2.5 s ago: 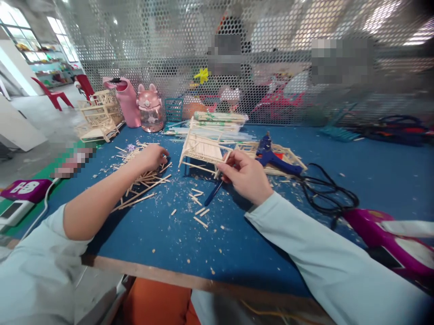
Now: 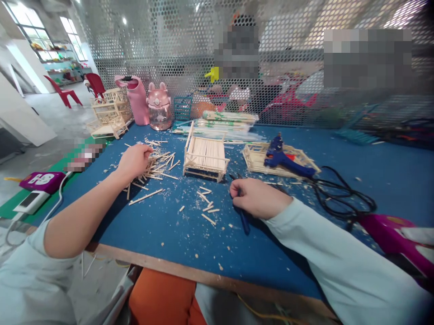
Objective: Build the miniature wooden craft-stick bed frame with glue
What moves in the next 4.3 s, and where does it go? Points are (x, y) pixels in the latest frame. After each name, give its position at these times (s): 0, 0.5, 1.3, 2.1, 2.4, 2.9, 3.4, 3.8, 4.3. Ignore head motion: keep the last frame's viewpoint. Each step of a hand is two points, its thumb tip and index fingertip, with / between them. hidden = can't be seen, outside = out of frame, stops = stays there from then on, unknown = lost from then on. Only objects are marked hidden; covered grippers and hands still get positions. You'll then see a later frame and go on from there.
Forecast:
wooden craft-stick bed frame: (205, 156) (205, 156) (214, 156) (206, 161) stops
scissors with yellow and red handles: hidden (310, 223) (312, 224) (332, 247) (329, 219) (266, 200) (283, 173) (236, 205) (295, 163)
left hand: (148, 152)/(153, 153) (161, 154)/(163, 153) (194, 168)/(194, 155) (186, 175)/(188, 163) (191, 183)/(192, 169) (190, 182)/(192, 164) (186, 178)/(187, 159) (198, 176)/(201, 169) (158, 177)/(161, 178)
right hand: (237, 200)/(234, 200) (312, 230)/(313, 229) (322, 242)/(327, 233) (366, 293)/(357, 260) (291, 232)/(301, 217) (269, 215)/(265, 201) (270, 193)/(258, 180) (234, 226)/(219, 214) (273, 174)/(267, 161)

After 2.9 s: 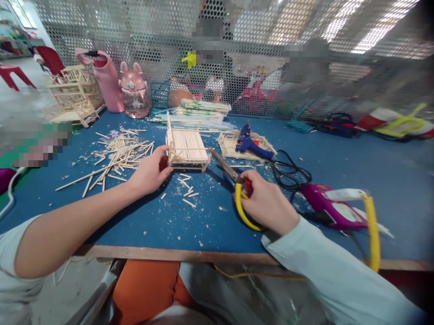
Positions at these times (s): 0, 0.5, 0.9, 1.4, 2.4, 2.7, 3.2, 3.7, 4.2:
scissors with yellow and red handles: (237, 180) (252, 153) (213, 186) (261, 143) (228, 169) (218, 173) (211, 179) (212, 181) (227, 170)
short wooden stick piece: hidden hidden hidden hidden (190, 172) (195, 177) (195, 179) (195, 181) (180, 186)
left hand: (170, 169)/(172, 151) (167, 165)/(167, 146) (178, 160)/(181, 154) (137, 166)/(140, 167) (190, 173)/(189, 173) (199, 178)/(197, 176) (194, 176)/(195, 176) (196, 178)/(196, 179) (180, 186)/(178, 190)
right hand: (240, 192)/(237, 181) (241, 172)/(232, 162) (212, 204)/(198, 196) (244, 154)/(238, 144) (219, 179)/(214, 168) (220, 189)/(209, 168) (216, 192)/(202, 174) (215, 192)/(201, 177) (221, 182)/(213, 169)

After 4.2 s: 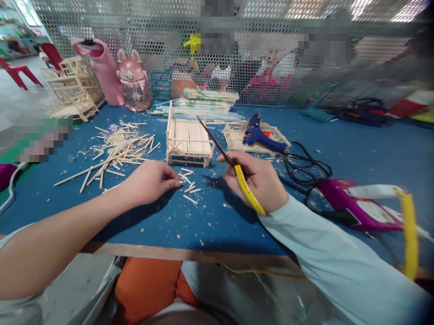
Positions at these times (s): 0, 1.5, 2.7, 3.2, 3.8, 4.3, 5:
scissors with yellow and red handles: (232, 164) (228, 167) (231, 164) (214, 175) (215, 179) (226, 171) (235, 162)
short wooden stick piece: hidden (204, 189) (192, 169) (195, 174) (197, 177) (194, 169) (209, 180)
left hand: (181, 182)/(178, 186) (203, 186)/(199, 188) (195, 172)/(196, 168) (195, 173)/(194, 174) (201, 176)/(196, 176) (196, 169)/(198, 167) (209, 176)/(204, 190)
right hand: (226, 178)/(216, 163) (227, 178)/(214, 165) (229, 180)/(216, 159) (219, 189)/(203, 168) (220, 189)/(202, 171) (221, 183)/(209, 167) (211, 181)/(215, 166)

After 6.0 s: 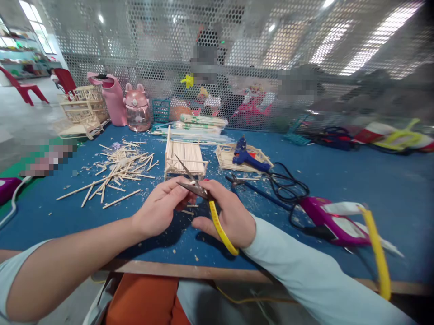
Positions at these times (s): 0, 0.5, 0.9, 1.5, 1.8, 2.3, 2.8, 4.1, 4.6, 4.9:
scissors with yellow and red handles: (206, 194) (207, 192) (206, 194) (207, 199) (206, 197) (198, 192) (269, 166) (228, 180) (207, 193) (205, 194)
short wooden stick piece: (191, 185) (195, 187) (194, 188) (195, 190) (195, 189) (187, 189) (171, 180) (183, 172) (186, 178) (189, 186)
left hand: (193, 183)/(195, 198) (194, 187)/(198, 200) (193, 188)/(199, 201) (194, 190)/(197, 203) (195, 189)/(196, 203) (187, 185)/(191, 197) (168, 174)/(166, 196) (186, 178)/(181, 189) (192, 180)/(181, 195) (191, 188)/(179, 200)
right hand: (191, 223)/(193, 189) (191, 226)/(193, 189) (192, 229)/(192, 190) (207, 216)/(195, 208) (205, 212)/(194, 201) (203, 207)/(190, 188) (248, 169)/(248, 161) (222, 187)/(213, 174) (199, 219)/(196, 191) (200, 228)/(194, 193)

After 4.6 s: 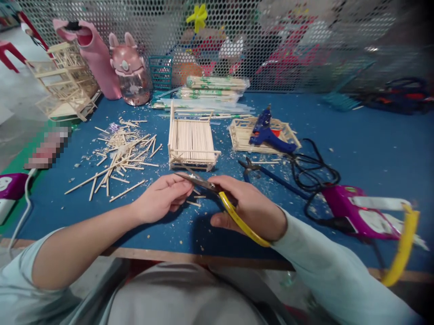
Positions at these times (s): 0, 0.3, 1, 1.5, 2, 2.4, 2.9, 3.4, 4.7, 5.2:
scissors with yellow and red handles: (216, 190) (214, 192) (217, 197) (213, 172) (229, 166) (217, 176) (203, 185) (203, 192) stops
short wooden stick piece: (191, 178) (195, 186) (195, 187) (196, 185) (199, 185) (186, 174) (180, 169) (187, 180) (189, 184) (189, 182)
left hand: (198, 182)/(186, 195) (198, 189)/(184, 201) (203, 191)/(183, 203) (198, 188)/(202, 192) (200, 191)/(201, 181) (192, 174)/(186, 187) (179, 169)/(178, 185) (184, 182)/(192, 190) (185, 189)/(194, 193) (186, 191)/(195, 196)
right hand: (206, 220)/(204, 184) (207, 231)/(201, 189) (221, 205)/(207, 200) (201, 184)/(200, 173) (203, 179)/(209, 166) (195, 189)/(202, 175) (185, 215)/(189, 180) (189, 229)/(187, 183) (187, 219)/(187, 187) (198, 203)/(190, 197)

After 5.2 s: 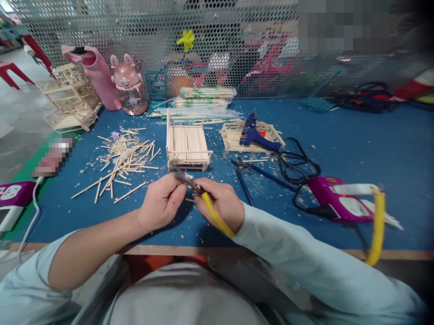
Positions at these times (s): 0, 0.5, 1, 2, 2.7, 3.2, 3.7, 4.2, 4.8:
scissors with yellow and red handles: (199, 190) (219, 168) (234, 163) (223, 169) (214, 170) (212, 170) (198, 184) (211, 173) (222, 168)
short wooden stick piece: (187, 179) (188, 178) (173, 185) hidden hidden hidden hidden hidden hidden
short wooden stick piece: hidden hidden (188, 177) (188, 177) (189, 177) (186, 175) (190, 183) (188, 173) (200, 179)
left hand: (185, 187)/(193, 191) (186, 179)/(184, 188) (176, 174)/(180, 183) (185, 180)/(183, 187) (184, 178)/(185, 178) (187, 177)/(186, 184) (186, 181)/(192, 181) (181, 170)/(184, 174) (189, 187)/(187, 192)
right hand: (196, 198)/(189, 193) (204, 171)/(206, 167) (216, 164)/(217, 160) (205, 176)/(208, 168) (205, 177)/(201, 170) (206, 180)/(199, 170) (201, 194)/(183, 177) (202, 183)/(196, 162) (205, 174)/(211, 154)

